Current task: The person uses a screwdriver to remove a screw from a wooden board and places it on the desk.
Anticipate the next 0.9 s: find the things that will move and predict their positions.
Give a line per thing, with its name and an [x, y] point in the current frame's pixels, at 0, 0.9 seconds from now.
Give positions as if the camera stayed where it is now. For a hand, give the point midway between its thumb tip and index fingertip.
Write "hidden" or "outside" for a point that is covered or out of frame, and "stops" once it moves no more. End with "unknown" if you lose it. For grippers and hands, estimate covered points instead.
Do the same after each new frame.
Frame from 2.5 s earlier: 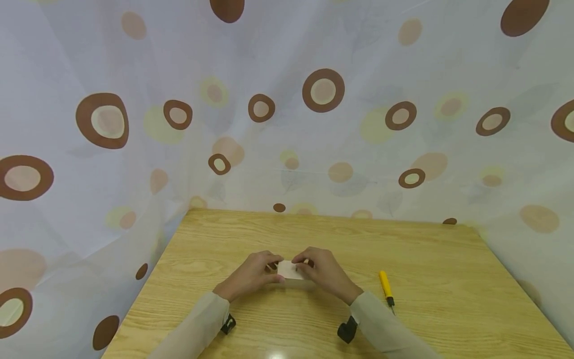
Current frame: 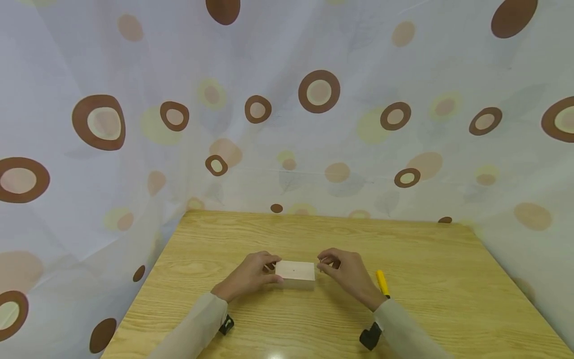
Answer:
small metal screw: [319, 262] [345, 276]
right hand: [322, 259] [348, 272]

